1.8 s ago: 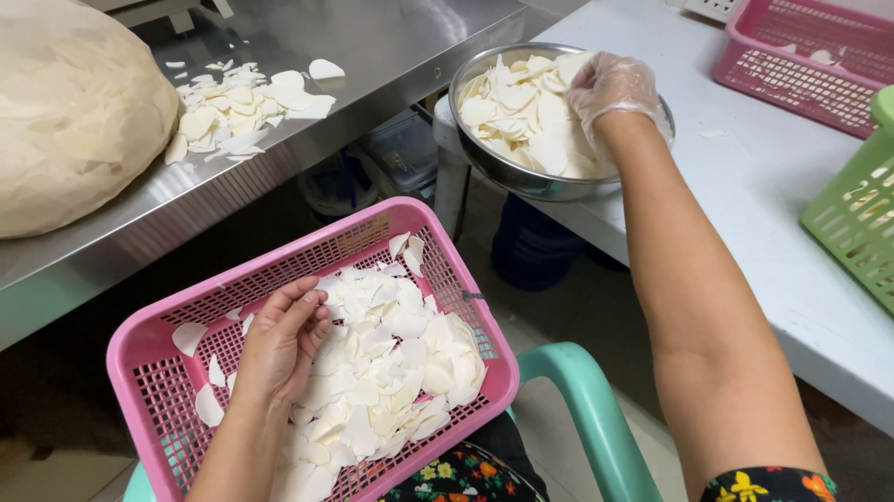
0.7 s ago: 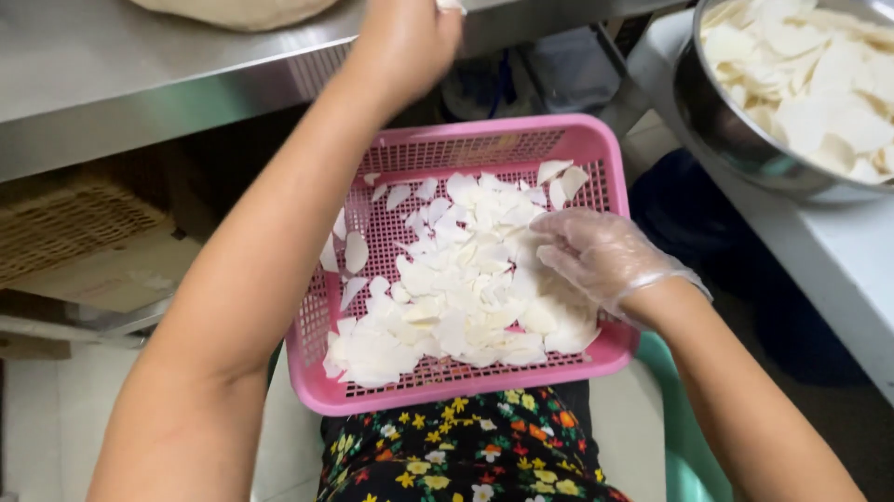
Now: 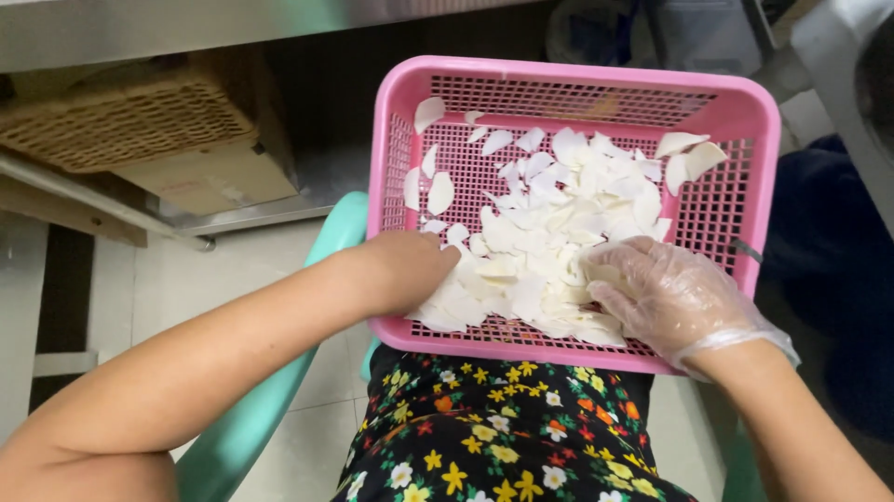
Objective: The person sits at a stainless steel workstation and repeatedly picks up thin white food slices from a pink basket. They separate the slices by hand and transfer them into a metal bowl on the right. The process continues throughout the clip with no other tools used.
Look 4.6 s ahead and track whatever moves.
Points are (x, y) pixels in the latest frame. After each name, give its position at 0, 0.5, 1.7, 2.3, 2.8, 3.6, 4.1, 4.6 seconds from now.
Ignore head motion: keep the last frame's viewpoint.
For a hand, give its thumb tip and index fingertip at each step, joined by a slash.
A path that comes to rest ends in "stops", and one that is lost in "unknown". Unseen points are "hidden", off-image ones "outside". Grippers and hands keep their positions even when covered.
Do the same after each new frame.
handful of thin white slices: hidden hidden (456, 303) (462, 282) (473, 298) (551, 211) (555, 195) (565, 208)
left hand: (414, 285)/(434, 273) (430, 287)/(440, 278) (437, 330)/(464, 278) (450, 286)/(460, 260) (450, 303)/(476, 273) (544, 219)/(547, 190) (556, 203)/(547, 175) (547, 204)/(547, 178)
right hand: (599, 290)/(597, 264) (521, 296)/(517, 276) (456, 321)/(469, 307) (468, 309)/(467, 294) (474, 308)/(467, 298) (632, 275)/(636, 259) (598, 310)/(613, 274) (608, 310)/(606, 281)

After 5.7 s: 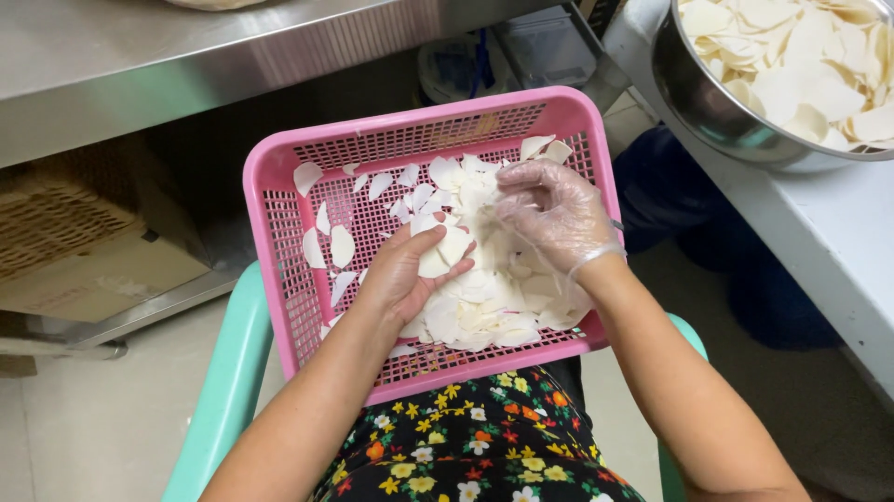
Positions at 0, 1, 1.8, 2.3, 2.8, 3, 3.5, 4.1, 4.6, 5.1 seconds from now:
handful of thin white slices: (440, 244) (417, 230) (428, 239) (425, 240) (444, 247) (416, 237) (412, 233) (432, 242) (415, 231) (429, 241)
left hand: (439, 231)/(439, 217) (403, 219)/(404, 205) (408, 214)/(428, 205) (406, 214)/(423, 204) (414, 208)/(449, 207) (395, 206)/(421, 200) (386, 201)/(412, 196) (402, 202)/(436, 199) (385, 196)/(416, 190) (396, 206)/(427, 202)
right hand: (497, 209)/(505, 173) (489, 241)/(485, 231) (519, 246)/(525, 201) (505, 244)/(502, 217) (494, 200)/(474, 189) (499, 227)/(490, 208) (478, 259)/(479, 241) (472, 213)/(464, 203) (478, 295)/(477, 278) (492, 224)/(496, 217)

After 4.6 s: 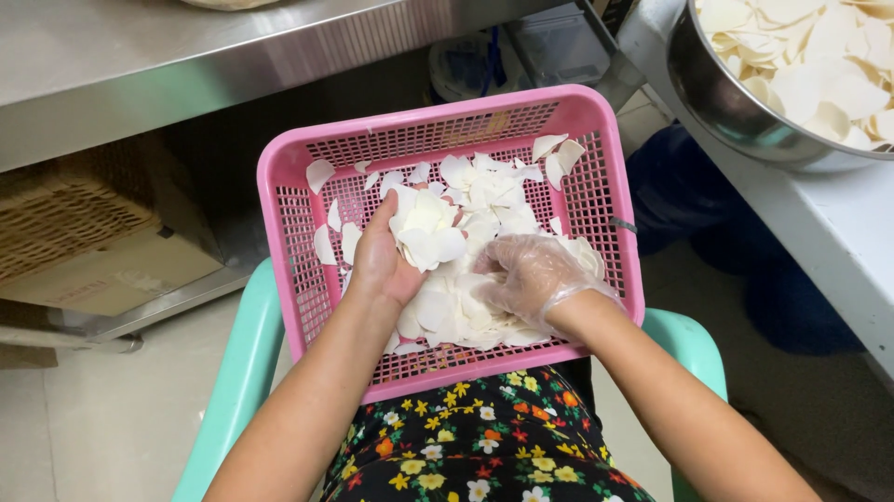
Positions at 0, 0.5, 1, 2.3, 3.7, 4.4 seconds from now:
handful of thin white slices: (426, 227) (440, 238) (457, 248) (461, 249) (518, 220) hidden
left hand: (397, 192)/(428, 187) (408, 202)/(438, 199) (429, 203)/(465, 199) (466, 237)/(464, 203) (376, 202)/(430, 160) (369, 180)/(397, 160)
right hand: (489, 292)/(488, 275) (504, 221)/(508, 214) (480, 207)/(471, 186) (480, 181)/(475, 166) (557, 174)/(517, 156) unknown

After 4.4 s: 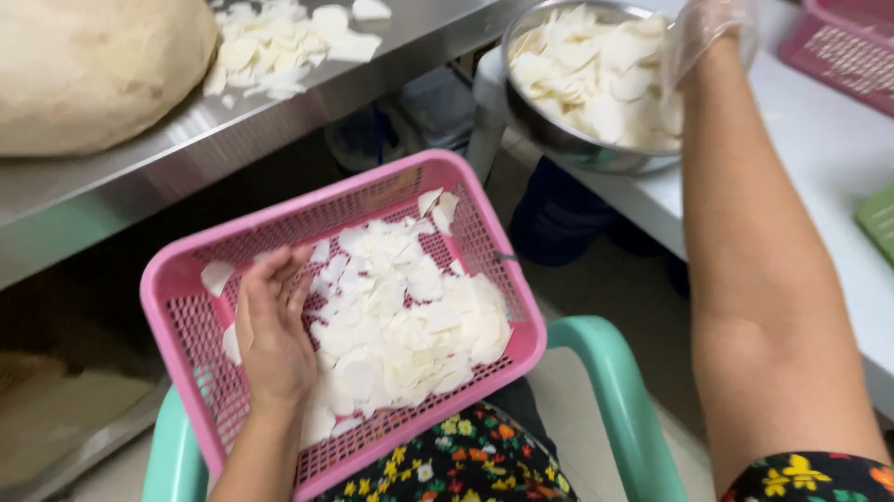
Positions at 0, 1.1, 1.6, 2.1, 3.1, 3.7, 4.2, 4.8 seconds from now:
left hand: (254, 277)/(284, 249) (378, 396)/(387, 348) (376, 400)/(377, 378) (361, 339)/(370, 326) (372, 359)/(380, 341) (523, 347)/(516, 316) (516, 345)/(529, 337) (486, 321)/(490, 297)

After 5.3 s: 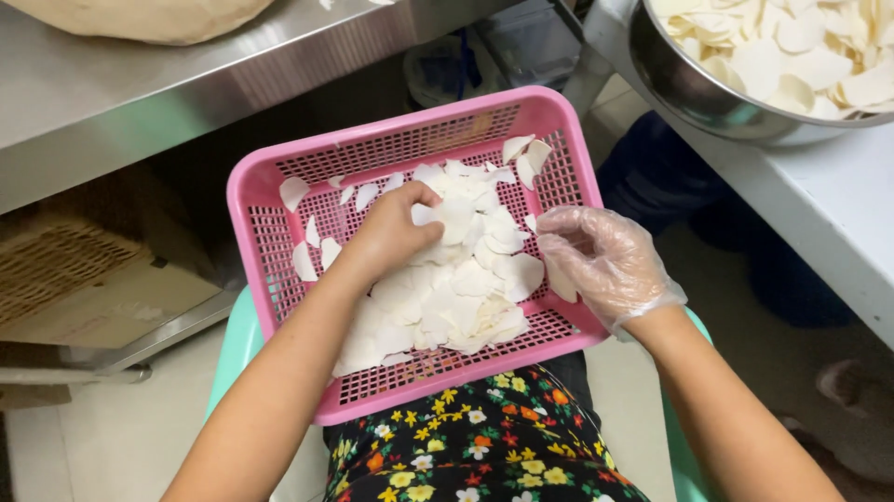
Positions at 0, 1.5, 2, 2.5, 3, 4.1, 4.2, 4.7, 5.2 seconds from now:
small stack of white slices: (447, 219) (373, 189) (390, 212) (391, 213) (395, 215) (402, 208) (403, 206) (409, 207) (434, 220)
curved white slice: hidden hidden hidden hidden hidden (428, 262) (428, 259) (456, 225) (464, 225)
left hand: (443, 226)/(441, 202) (374, 182)/(366, 173) (389, 196)/(388, 180) (387, 199)/(397, 182) (394, 203)/(394, 178) (403, 213)/(411, 197) (400, 211)/(408, 194) (401, 210)/(409, 202) (436, 233)/(436, 209)
right hand: (544, 237)/(544, 220) (433, 265)/(428, 250) (432, 225)/(428, 202) (446, 269)/(438, 249) (447, 274)/(446, 250) (451, 261)/(445, 246) (451, 250)/(448, 233) (473, 220)/(475, 205) (472, 222)/(478, 206)

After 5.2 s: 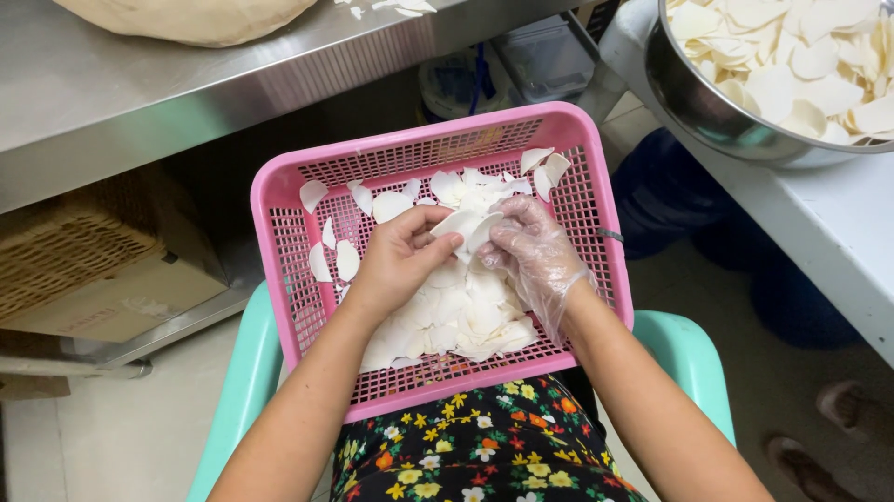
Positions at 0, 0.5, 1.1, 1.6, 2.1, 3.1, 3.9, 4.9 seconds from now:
small stack of white slices: (455, 226) (432, 213) (409, 197) (410, 193) (427, 214) hidden hidden hidden
curved white slice: (482, 233) (461, 222) hidden hidden hidden hidden hidden hidden
few overlapping white slices: (569, 276) (569, 276) (569, 276) (569, 276) (569, 276) (569, 276) hidden (470, 256)
left hand: (457, 239)/(458, 216) (425, 221)/(425, 203) (409, 206)/(406, 194) (410, 198)/(404, 185) (427, 213)/(422, 201) (399, 205)/(397, 194) (449, 294)/(451, 263) (462, 260)/(459, 244)
right hand: (490, 230)/(497, 214) (484, 232)/(490, 221) (473, 245)/(489, 209) (448, 278)/(453, 268) (469, 221)/(471, 189) outside (552, 274)/(553, 276) (478, 243)/(467, 220)

